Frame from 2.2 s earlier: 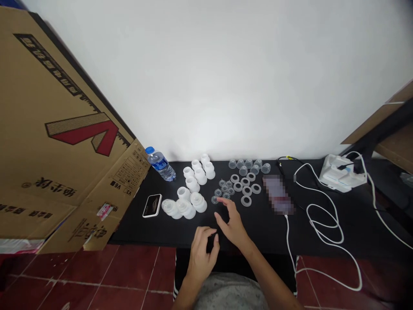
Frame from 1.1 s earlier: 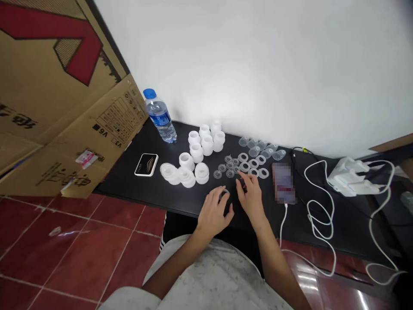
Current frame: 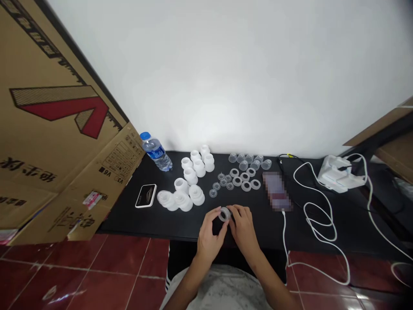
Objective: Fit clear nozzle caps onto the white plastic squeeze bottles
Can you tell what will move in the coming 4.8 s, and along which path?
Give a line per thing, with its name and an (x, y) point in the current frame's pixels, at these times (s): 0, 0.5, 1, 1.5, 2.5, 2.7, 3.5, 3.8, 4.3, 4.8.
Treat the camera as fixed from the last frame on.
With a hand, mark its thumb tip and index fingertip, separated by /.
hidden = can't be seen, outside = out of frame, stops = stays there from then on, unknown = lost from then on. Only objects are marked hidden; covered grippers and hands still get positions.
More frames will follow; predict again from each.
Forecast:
translucent screw ring: (225, 214) (228, 217) (228, 218) (229, 218) (232, 224) (236, 213) (244, 214) (248, 214) (243, 218) (242, 213)
clear nozzle tip: (232, 210) (230, 212) (227, 217) (226, 218) (231, 224) (235, 214) (239, 212) (242, 214) (239, 218) (240, 213)
white plastic squeeze bottle: (209, 163) (209, 163) (209, 163) (209, 163) (209, 163) (209, 163) (210, 163) (221, 163) (225, 227) (224, 219)
left hand: (223, 221)/(221, 213) (225, 223)/(226, 211) (226, 224)/(226, 213) (228, 224)/(227, 213) (231, 231)/(232, 218) (228, 233)/(234, 225) (208, 160)/(210, 160) (218, 165)/(218, 167) (228, 215)/(228, 212) (227, 223)/(217, 206)
right hand: (232, 216)/(225, 208) (232, 220)/(232, 210) (233, 227)/(231, 205) (232, 232)/(235, 202) (232, 227)/(231, 212) (239, 216)/(240, 205) (238, 216)/(234, 208) (241, 214)/(237, 213) (235, 222)/(233, 220) (237, 218)/(239, 209)

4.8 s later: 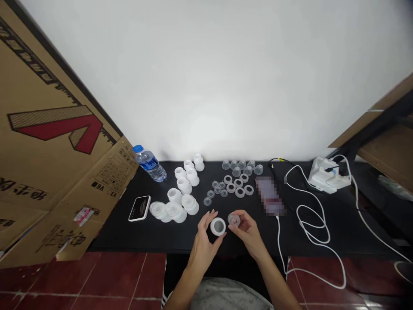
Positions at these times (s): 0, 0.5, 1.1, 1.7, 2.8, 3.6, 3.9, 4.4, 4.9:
translucent screw ring: (234, 220) (237, 216) (233, 222) (228, 228) (227, 227) (226, 229) (228, 224) (220, 215) (220, 214)
clear nozzle tip: (234, 220) (238, 216) (236, 221) hidden (232, 226) (231, 227) (231, 221) (222, 209) (223, 207)
left hand: (221, 231)/(210, 214) (212, 230)/(215, 217) (217, 238)/(214, 224) (209, 234)/(207, 226) (208, 236)/(206, 228) (207, 237)/(209, 233) (215, 241)/(216, 229) (217, 237)/(212, 220) (216, 235)/(211, 219)
right hand: (230, 225)/(232, 216) (241, 212)/(236, 209) (236, 217)/(228, 214) (231, 218)/(226, 229) (233, 215)/(237, 236) (225, 228)/(225, 227) (231, 219)/(228, 222) (235, 189)/(232, 178) (233, 180)/(234, 171)

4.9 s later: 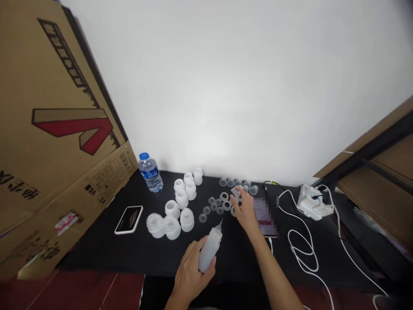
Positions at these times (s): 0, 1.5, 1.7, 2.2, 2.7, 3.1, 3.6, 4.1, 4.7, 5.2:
translucent screw ring: (216, 233) (213, 237) (216, 237) (217, 240) (225, 239) (198, 242) (189, 235) stops
clear nozzle tip: (219, 226) (217, 231) (220, 230) (221, 234) (230, 236) (199, 241) (189, 234) stops
white plastic squeeze bottle: (210, 251) (206, 253) (208, 251) (208, 255) (218, 243) (197, 244) (189, 238) stops
clear dome cap: (237, 191) (218, 230) (220, 228) (221, 234) (231, 236) (199, 241) (189, 234) stops
translucent screw ring: (226, 206) (226, 206) (226, 206) (226, 206) (226, 206) (226, 206) (226, 206) (227, 214) (212, 238) (212, 244)
clear nozzle tip: (219, 211) (219, 211) (219, 211) (219, 211) (219, 211) (219, 211) (219, 211) (219, 211) (218, 213) (221, 236)
left hand: (210, 257)/(208, 238) (207, 257)/(208, 241) (208, 257)/(207, 238) (207, 259)/(207, 241) (209, 257)/(210, 246) (205, 271)/(208, 280) (207, 268)/(207, 277) (209, 261)/(211, 265) (208, 254)/(213, 238) (209, 254)/(213, 249)
right hand: (232, 198)/(233, 190) (217, 254)/(216, 238) (212, 260)/(221, 231) (212, 254)/(223, 228) (217, 246)/(220, 227) (196, 254)/(196, 238) (211, 232)/(209, 220) (227, 218)/(225, 218) (221, 215)/(219, 211) (225, 242)/(220, 242)

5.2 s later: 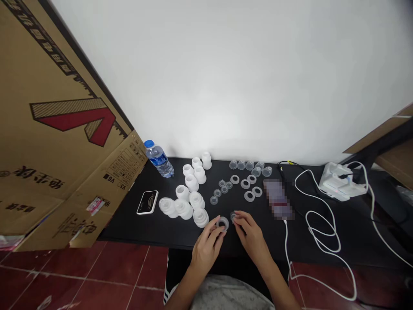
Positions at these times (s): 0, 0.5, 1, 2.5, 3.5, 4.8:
translucent screw ring: (223, 223) (223, 224) (225, 226) (231, 227) (229, 228) (226, 224)
clear nozzle tip: (233, 216) (225, 222) (226, 226) (228, 228) (227, 228) (223, 225)
white plastic squeeze bottle: (206, 160) (206, 160) (206, 160) (206, 160) (206, 160) (245, 216)
right hand: (236, 222)/(231, 221) (230, 227)/(231, 220) (232, 232)/(228, 214) (229, 230)/(228, 221) (227, 232)/(230, 220) (240, 213)/(246, 212)

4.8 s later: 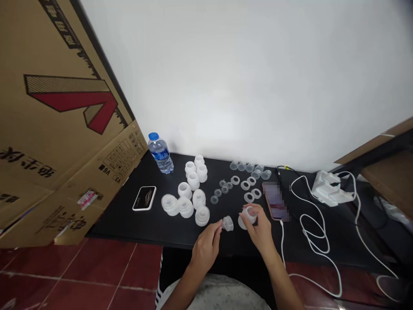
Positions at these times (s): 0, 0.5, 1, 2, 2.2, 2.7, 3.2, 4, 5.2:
translucent screw ring: (228, 224) (228, 227) (228, 231) (227, 234) (226, 233) (228, 233) (230, 232) (227, 232) (233, 212)
clear nozzle tip: (225, 225) (223, 227) hidden hidden hidden hidden (224, 231) (221, 230) (234, 204)
white plastic squeeze bottle: (247, 217) (242, 231) (240, 236) (238, 240) (237, 239) (238, 239) (240, 237) (238, 237) (229, 229)
left hand: (218, 231)/(223, 222) (218, 231)/(221, 225) (226, 236)/(224, 230) (227, 242)/(229, 225) (228, 241)/(224, 217) (228, 239)/(229, 226) (228, 239)/(229, 222) (229, 237)/(228, 225) (230, 240)/(223, 216)
right hand: (243, 213)/(248, 214) (239, 237)/(235, 221) (238, 240)/(232, 228) (234, 246)/(230, 229) (235, 246)/(229, 229) (239, 245)/(230, 229) (238, 244)/(230, 228) (239, 240)/(231, 227) (240, 225)/(234, 218)

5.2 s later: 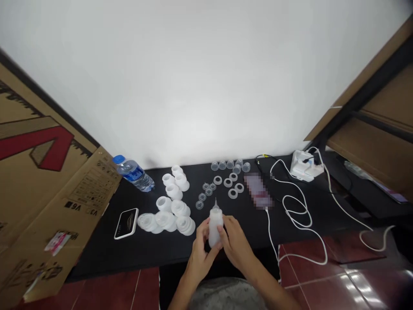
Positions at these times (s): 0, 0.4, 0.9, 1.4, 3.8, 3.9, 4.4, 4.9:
translucent screw ring: (216, 213) (218, 215) (219, 215) (220, 216) hidden (224, 223) (225, 214) (199, 187)
clear nozzle tip: (216, 205) (220, 207) (222, 208) (223, 209) hidden (228, 219) (229, 211) (202, 187)
white plastic squeeze bottle: (215, 230) (213, 232) (213, 231) (213, 234) hidden (217, 234) (215, 225) (193, 188)
clear dome cap: (237, 169) (238, 167) (227, 199) (223, 210) (226, 215) (227, 214) (230, 211) (203, 187)
right hand: (222, 224)/(217, 218) (237, 169)/(238, 166) (232, 192)/(231, 188) (219, 224)/(224, 202) (224, 218)/(222, 206) (226, 213)/(223, 203) (217, 218)/(219, 207) (197, 191)/(198, 182)

